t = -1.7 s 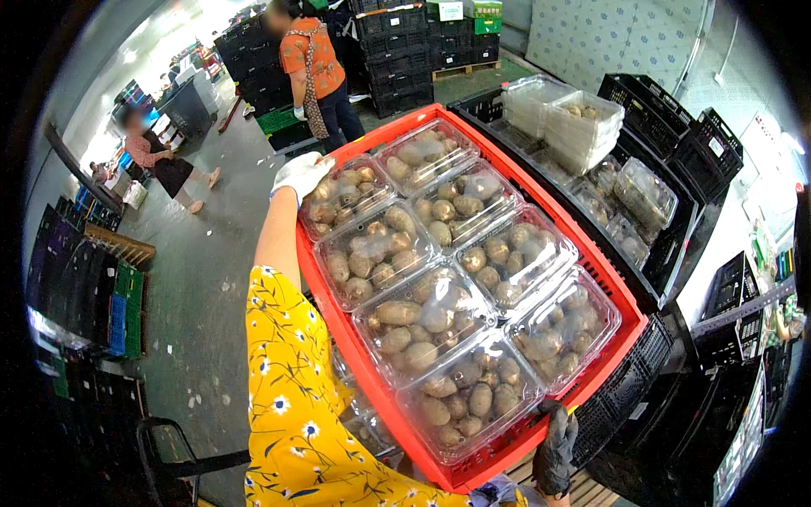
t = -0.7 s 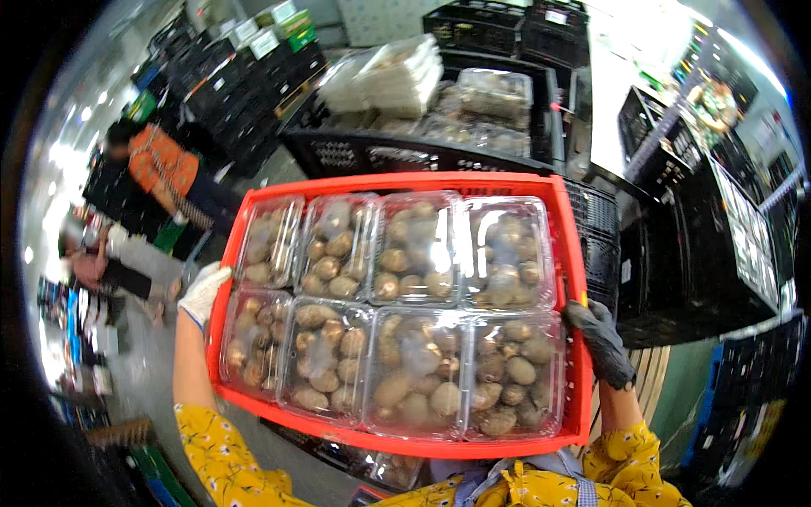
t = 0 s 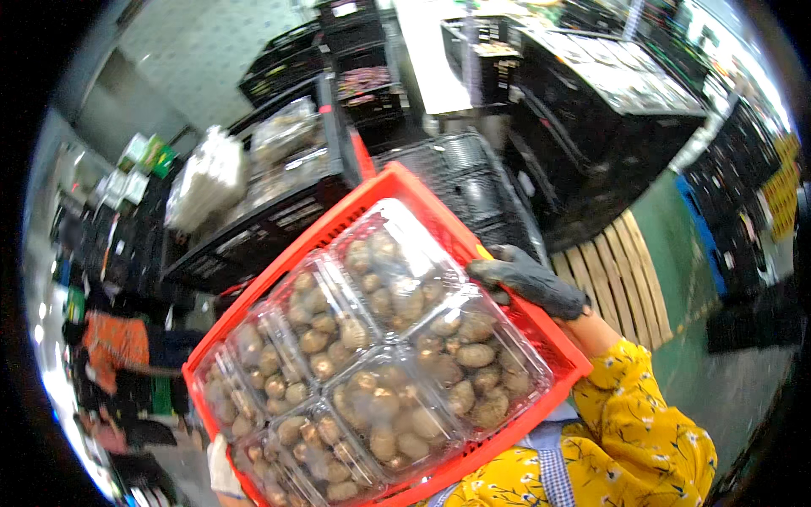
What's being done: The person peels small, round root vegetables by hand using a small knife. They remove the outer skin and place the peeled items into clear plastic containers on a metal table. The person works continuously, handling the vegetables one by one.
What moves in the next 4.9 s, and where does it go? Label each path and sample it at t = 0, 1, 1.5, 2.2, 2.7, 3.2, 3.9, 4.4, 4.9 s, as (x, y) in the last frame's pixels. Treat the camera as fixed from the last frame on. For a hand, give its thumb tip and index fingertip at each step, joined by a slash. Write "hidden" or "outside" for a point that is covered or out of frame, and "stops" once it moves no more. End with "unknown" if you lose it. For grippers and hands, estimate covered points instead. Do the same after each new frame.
red plastic crate: (374, 361) (623, 388) (713, 355) (762, 280) (755, 203) (731, 158) (695, 97) (657, 60) (634, 51)
clear clamshell box of taro: (395, 266) (696, 375) (737, 437) hidden (793, 227) (764, 165) (720, 91) (671, 41) (647, 28)
left hand: (220, 433)/(231, 432) (426, 252)/(414, 267) (713, 244)/(701, 248) (751, 205)/(741, 206) (727, 144)/(718, 148) (699, 118)/(692, 122) (669, 68)/(663, 71) (641, 44)/(634, 52) (601, 32)/(600, 41)
right hand: (471, 268)/(477, 275) (681, 426)/(675, 420) (714, 453)/(710, 451) (777, 305)/(773, 306) (772, 211)/(770, 214) (748, 162)/(746, 164) (710, 103)/(709, 106) (666, 57)/(666, 59) (644, 40)/(645, 42)

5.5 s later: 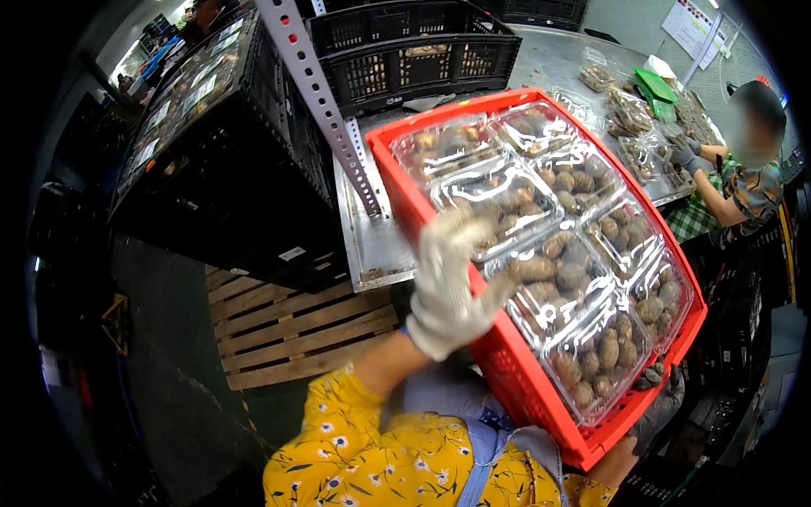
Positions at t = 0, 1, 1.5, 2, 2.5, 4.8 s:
red plastic crate: (545, 260) (506, 219) (488, 202) (464, 174) (478, 169) (455, 178)
clear clamshell box of taro: (656, 302) (571, 241) (529, 275) (501, 217) (511, 204) (502, 340)
left hand: (518, 268)/(491, 220) (492, 363)/(486, 363) (408, 358)/(369, 348) (367, 337)/(356, 307) (492, 272)/(447, 287) (522, 325)/(465, 350)
right hand: (661, 364)/(654, 363) (632, 327)/(635, 317) (637, 301)/(627, 262) (604, 246)/(613, 206) (613, 246)/(607, 204) (521, 149)/(514, 144)

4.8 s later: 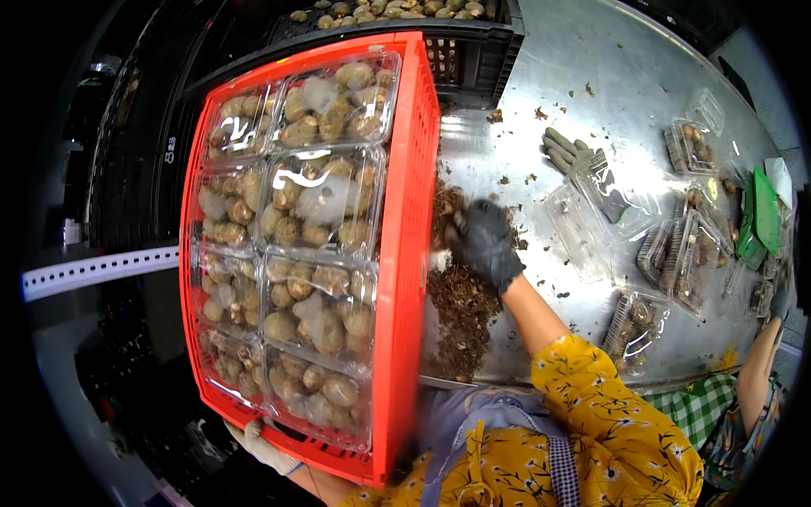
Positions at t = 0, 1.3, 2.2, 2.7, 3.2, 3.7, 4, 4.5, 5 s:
red plastic crate: (310, 247) (307, 266) (308, 258) stops
clear clamshell box of taro: (317, 395) (312, 333) (320, 414) (320, 414) (320, 414) (327, 365) (328, 354) (321, 360) (314, 369)
empty clear clamshell box: (596, 215) (596, 215) (596, 215) (590, 226) (601, 282) (630, 278) (674, 434) stops
left hand: (258, 424)/(225, 406) (252, 407)/(221, 396) (572, 320)/(508, 261) (569, 247)/(525, 225) (564, 382)/(548, 335) (284, 417)/(263, 391) (278, 399)/(265, 381) (268, 385)/(277, 370) (275, 396)/(277, 374)
right hand: (450, 226)/(452, 209) (452, 385)/(436, 355) (616, 302)/(621, 287) (591, 256)/(605, 239) (572, 256)/(567, 243) (668, 223)/(662, 199) (624, 204)/(613, 198) (632, 274)/(623, 249) (628, 278)/(630, 271)

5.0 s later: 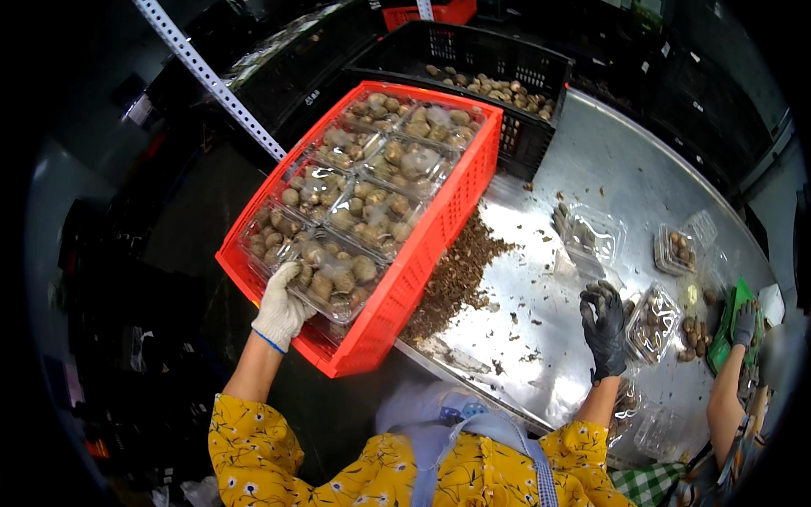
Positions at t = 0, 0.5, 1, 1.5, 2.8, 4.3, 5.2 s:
clear clamshell box of taro: (332, 275) (404, 309) (519, 334) (514, 337) (526, 340) (530, 348) (503, 338)
left hand: (299, 263)/(312, 250) (323, 321)/(351, 268) (514, 335)/(498, 310) (507, 349)/(492, 302) (505, 359)/(504, 318) (513, 365)/(512, 320) (488, 288)/(495, 285)
right hand: (587, 305)/(589, 297) (583, 309)/(598, 270) (513, 365)/(545, 320) (521, 358)/(542, 319) (521, 367)/(526, 327) (543, 358)/(549, 312) (583, 304)/(580, 295)

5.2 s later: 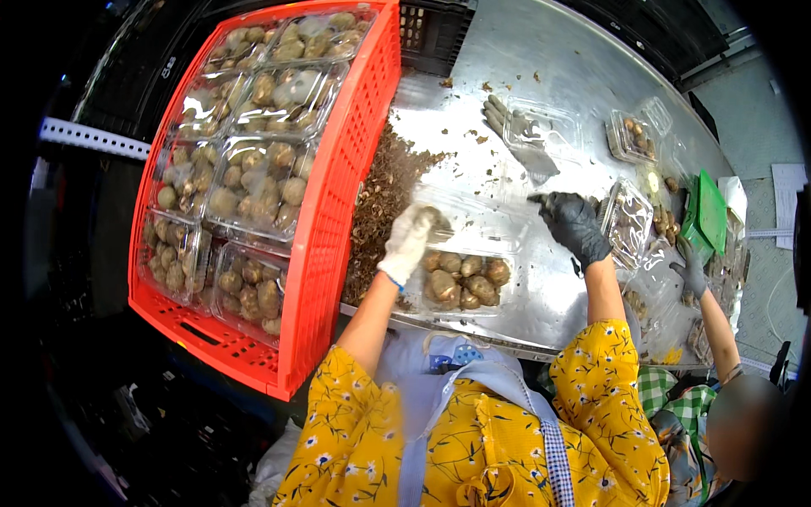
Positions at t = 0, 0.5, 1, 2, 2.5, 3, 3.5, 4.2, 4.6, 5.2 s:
clear clamshell box of taro: (464, 276) (454, 255) (465, 248) (443, 238) (456, 235) (441, 214) stops
empty clear clamshell box: (545, 152) (558, 236) (548, 238) stops
loose grey work glove: (520, 137) (520, 137) (520, 137) (523, 112) (514, 173) (502, 144) stops
brown taro root: hidden hidden hidden hidden hidden (423, 235) (435, 293) (448, 301) (463, 260) (437, 273)
small paring knife: hidden hidden hidden hidden hidden (508, 309) (487, 301) (561, 290) (551, 268) (554, 284)
left hand: (429, 219)/(437, 210) (453, 175)/(444, 177) (466, 171)/(463, 130) (515, 244)/(514, 207) (494, 228)/(488, 206) (432, 252)/(428, 220) (438, 304)/(444, 277) (458, 313)/(456, 274) (471, 266)/(460, 237) (443, 286)/(443, 253)
right hand: (546, 211)/(540, 201) (539, 297)/(542, 294) (535, 317)/(538, 293) (537, 129)/(542, 125) (545, 180)/(555, 158) (513, 245)/(519, 233) (492, 285)/(484, 292) (558, 300)/(574, 274) (552, 272)/(575, 243) (546, 288)/(567, 267)

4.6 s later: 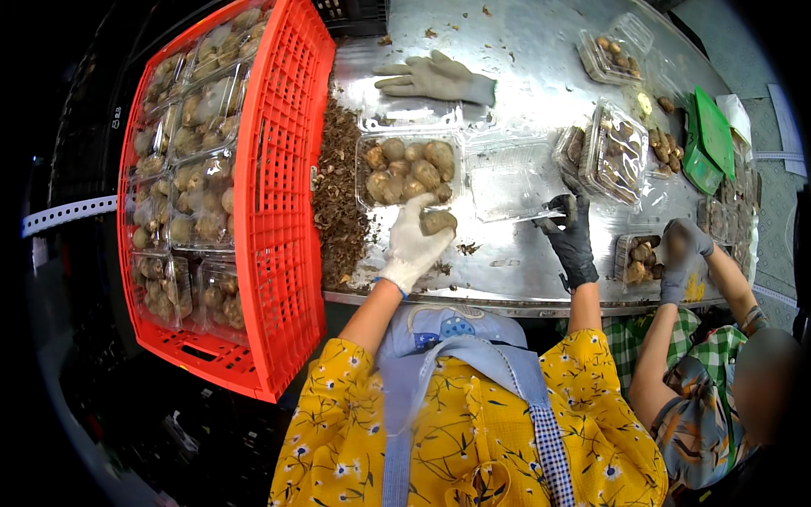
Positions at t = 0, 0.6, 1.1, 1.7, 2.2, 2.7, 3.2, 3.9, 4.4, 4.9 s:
brown taro root: (437, 223) (412, 242) (415, 263) (434, 263) (436, 272) (435, 278) (431, 270) (426, 275) (435, 280) (439, 271)
small paring knife: (539, 215) (546, 232) (510, 241) (455, 256) (456, 260) (457, 269) (447, 263) (444, 274) (448, 264) (456, 263)
left hand: (448, 228)/(430, 199) (420, 256)/(415, 220) (422, 280)/(418, 238) (437, 266)/(435, 243) (442, 276)/(437, 248) (436, 282)/(438, 254) (424, 271)/(431, 251) (412, 269)/(429, 259) (430, 282)/(441, 258) (425, 268)/(438, 250)
right hand: (542, 219)/(561, 183) (539, 237)/(559, 211) (539, 232)/(578, 187) (446, 269)/(448, 249) (450, 272)/(446, 253) (450, 275)/(438, 262) (445, 283)/(441, 269) (439, 289)/(438, 272) (449, 276)/(443, 272) (453, 269)/(450, 260)

